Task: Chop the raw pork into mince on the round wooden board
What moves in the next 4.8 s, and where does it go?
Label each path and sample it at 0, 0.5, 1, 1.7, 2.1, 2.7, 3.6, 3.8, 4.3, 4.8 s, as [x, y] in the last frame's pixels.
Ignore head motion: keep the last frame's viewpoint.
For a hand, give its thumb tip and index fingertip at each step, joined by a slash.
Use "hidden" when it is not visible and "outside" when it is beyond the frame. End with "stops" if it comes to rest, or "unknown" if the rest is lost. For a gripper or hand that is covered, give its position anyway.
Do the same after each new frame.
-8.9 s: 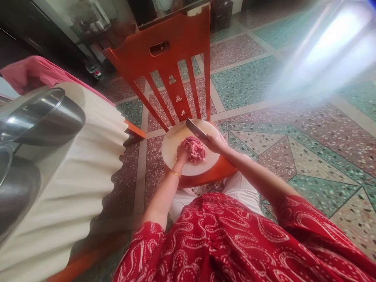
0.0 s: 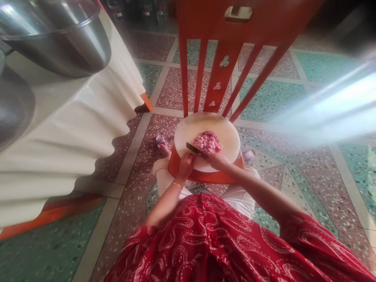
steel cleaver: [196, 150] [190, 149] [202, 134] [219, 125] [220, 126] [221, 129] [222, 152] [227, 149] [224, 149] [232, 145]
pile of chopped raw pork: [208, 143] [208, 143] [207, 147] [212, 144] [210, 146] [214, 146] [213, 142] [213, 145] [214, 143] [214, 147]
left hand: [194, 157]/[196, 158] [194, 157]/[195, 158] [200, 151]/[202, 150] [204, 140]/[203, 139] [199, 148]/[200, 148] [212, 147]/[216, 141] [224, 152]/[224, 143] [213, 147]/[212, 138] [226, 156]/[229, 144] [212, 151]/[210, 139]
right hand: [205, 158]/[202, 154] [201, 158]/[199, 156] [213, 145]/[211, 139] [226, 139]/[225, 139] unknown

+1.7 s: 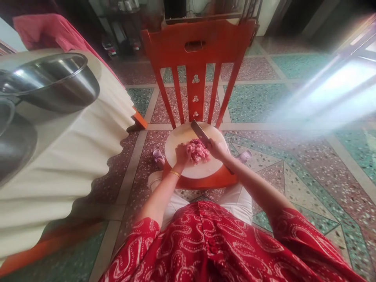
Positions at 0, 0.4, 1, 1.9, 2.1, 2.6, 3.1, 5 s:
steel cleaver: [200, 133] [201, 134] [202, 136] [208, 157] [213, 154] [209, 154] [216, 149] [207, 146]
left hand: [190, 148]/[190, 148] [187, 157]/[188, 156] [197, 154]/[201, 148] [209, 157]/[208, 149] [199, 154]/[198, 146] [211, 160]/[212, 149] [200, 158]/[197, 146] unknown

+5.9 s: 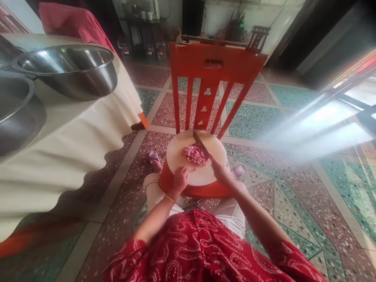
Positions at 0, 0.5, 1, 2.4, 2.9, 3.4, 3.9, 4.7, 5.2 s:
steel cleaver: [201, 146] [204, 142] [207, 144] [202, 140] [191, 154] [195, 147] [196, 149] [199, 147] [203, 142]
right hand: [212, 166]/[210, 154] [214, 164]/[213, 152] [216, 161]/[217, 149] [210, 162]/[212, 156] [204, 169]/[205, 159] [206, 166]/[209, 160] [208, 164]/[211, 156] [209, 162]/[211, 157] [213, 164]/[215, 163]

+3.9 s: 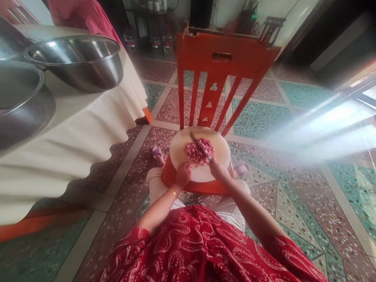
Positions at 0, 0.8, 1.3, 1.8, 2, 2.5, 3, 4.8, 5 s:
steel cleaver: [199, 146] [203, 144] [207, 139] [210, 144] [209, 139] [232, 160] hidden hidden hidden
right hand: [211, 161]/[214, 154] [212, 160]/[214, 155] [216, 161]/[218, 161] [219, 158]/[221, 159] [218, 158]/[221, 159] [235, 179]/[235, 186] unknown

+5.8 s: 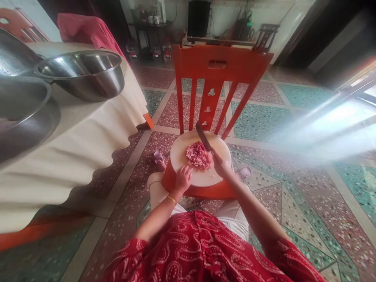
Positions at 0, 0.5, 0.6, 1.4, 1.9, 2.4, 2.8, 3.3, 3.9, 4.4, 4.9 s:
steel cleaver: [203, 138] [204, 145] [205, 144] [194, 144] [193, 156] [191, 149] [186, 157] [191, 158] [189, 161] [191, 144] hidden
left hand: [190, 175]/[193, 169] [190, 175]/[192, 169] [190, 175]/[193, 169] [189, 175]/[191, 172] [186, 179]/[190, 178] stops
right hand: [212, 159]/[211, 150] [212, 158]/[212, 149] [213, 158]/[211, 149] [207, 169]/[204, 158] [204, 173]/[200, 163] [205, 174]/[202, 164] [202, 178]/[199, 167] [204, 176]/[200, 165] [202, 176]/[198, 165] [203, 171]/[202, 159] unknown

